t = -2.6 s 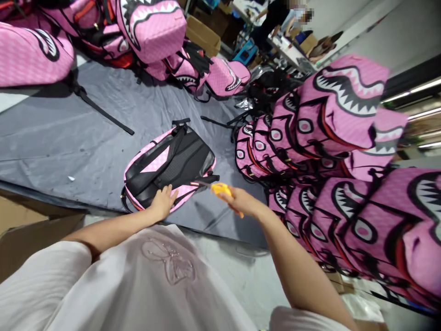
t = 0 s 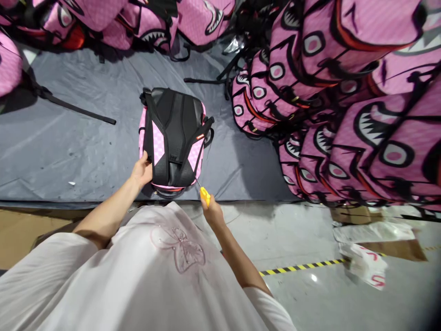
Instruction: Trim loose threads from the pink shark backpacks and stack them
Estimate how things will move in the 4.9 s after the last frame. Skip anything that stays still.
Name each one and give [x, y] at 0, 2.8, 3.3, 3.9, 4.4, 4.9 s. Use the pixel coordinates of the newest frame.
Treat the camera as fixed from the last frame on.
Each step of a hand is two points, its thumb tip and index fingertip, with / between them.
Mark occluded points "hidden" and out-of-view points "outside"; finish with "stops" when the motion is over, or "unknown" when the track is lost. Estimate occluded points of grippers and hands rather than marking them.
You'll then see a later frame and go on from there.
yellow air blow gun: [205, 196] hidden [198, 174] [209, 202] [199, 178] [197, 175]
pink shark backpack: [172, 140] [209, 161] [189, 152] [181, 149] [194, 153] [195, 147]
left hand: [148, 151]/[160, 154] [226, 166]/[215, 167] [201, 146]/[193, 152] [179, 127]/[175, 136] [192, 131]/[184, 138] [197, 130]/[189, 135]

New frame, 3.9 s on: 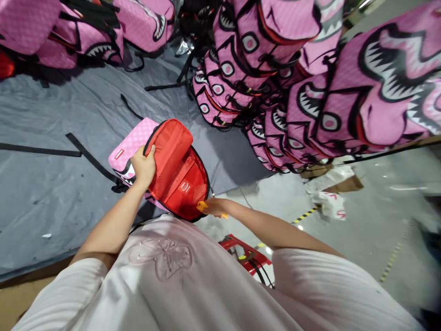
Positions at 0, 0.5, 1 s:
yellow air blow gun: [203, 207] [187, 187] [184, 183]
pink shark backpack: [162, 167] [175, 168] [175, 163]
left hand: [154, 147]/[152, 156] [168, 149]/[162, 156] [172, 146]/[166, 152]
right hand: [204, 202]/[208, 205] [189, 180]/[182, 191] [184, 179]/[181, 189]

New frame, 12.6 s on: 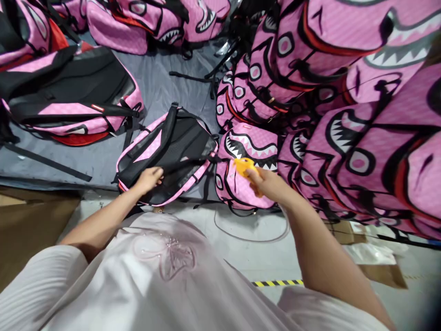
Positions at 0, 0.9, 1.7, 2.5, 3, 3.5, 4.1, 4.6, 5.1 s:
yellow air blow gun: [245, 167] [190, 215] [181, 199] [188, 210] [163, 222] [166, 223] [179, 216] [187, 226] [201, 188]
pink shark backpack: [167, 156] [173, 152] [175, 150] [175, 147] [175, 149] [176, 152] [176, 137] [174, 143] [175, 144]
left hand: [163, 173]/[165, 173] [135, 151]/[135, 153] [141, 150]/[150, 157] [143, 148]/[157, 157] [150, 154]/[160, 165] [160, 191]/[177, 180] [173, 166]/[175, 170] [166, 182]/[169, 173] [164, 186]/[166, 182]
right hand: [238, 176]/[239, 186] [188, 224]/[192, 226] [178, 204]/[187, 201] [184, 220]/[187, 220] [160, 228]/[164, 230] [164, 229]/[163, 230] [175, 224]/[179, 216] [186, 231]/[181, 233] [200, 191]/[202, 197]

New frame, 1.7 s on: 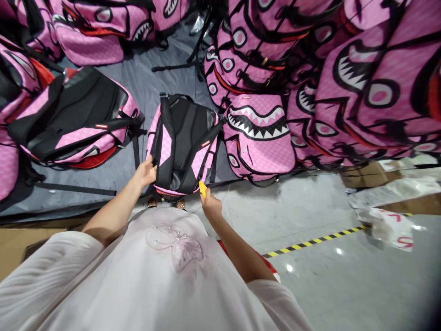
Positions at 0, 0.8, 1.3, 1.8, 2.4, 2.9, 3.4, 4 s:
yellow air blow gun: [203, 188] [213, 197] [194, 214] [197, 214] [208, 204] [218, 211] [220, 172] [231, 191]
pink shark backpack: [183, 144] [183, 142] [184, 143] [184, 146] [183, 131] [180, 138] [181, 139] [178, 142]
left hand: [152, 155]/[163, 159] [153, 152]/[169, 157] [163, 155]/[174, 163] [182, 187]/[194, 172] [189, 159]/[191, 162] [184, 177]/[184, 168] [184, 181]/[184, 178] [196, 174]/[195, 161]
right hand: [201, 195]/[209, 189] [213, 207]/[215, 206] [194, 220]/[197, 221] [197, 220]/[196, 221] [208, 212]/[208, 204] [219, 216]/[214, 219] [220, 175]/[223, 180] [235, 186]/[222, 190]

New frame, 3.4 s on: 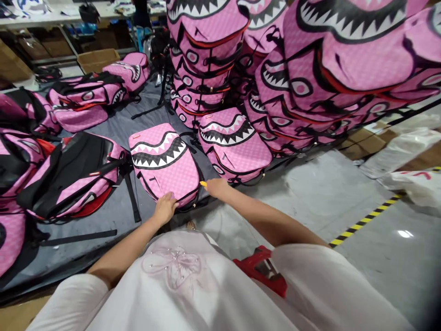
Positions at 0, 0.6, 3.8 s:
yellow air blow gun: [204, 185] [217, 199] [178, 183]
left hand: [176, 202]/[176, 199] [184, 192]/[181, 181] [160, 145]/[155, 153]
right hand: [204, 188]/[210, 191] [218, 194]/[211, 201] [179, 176]/[176, 187]

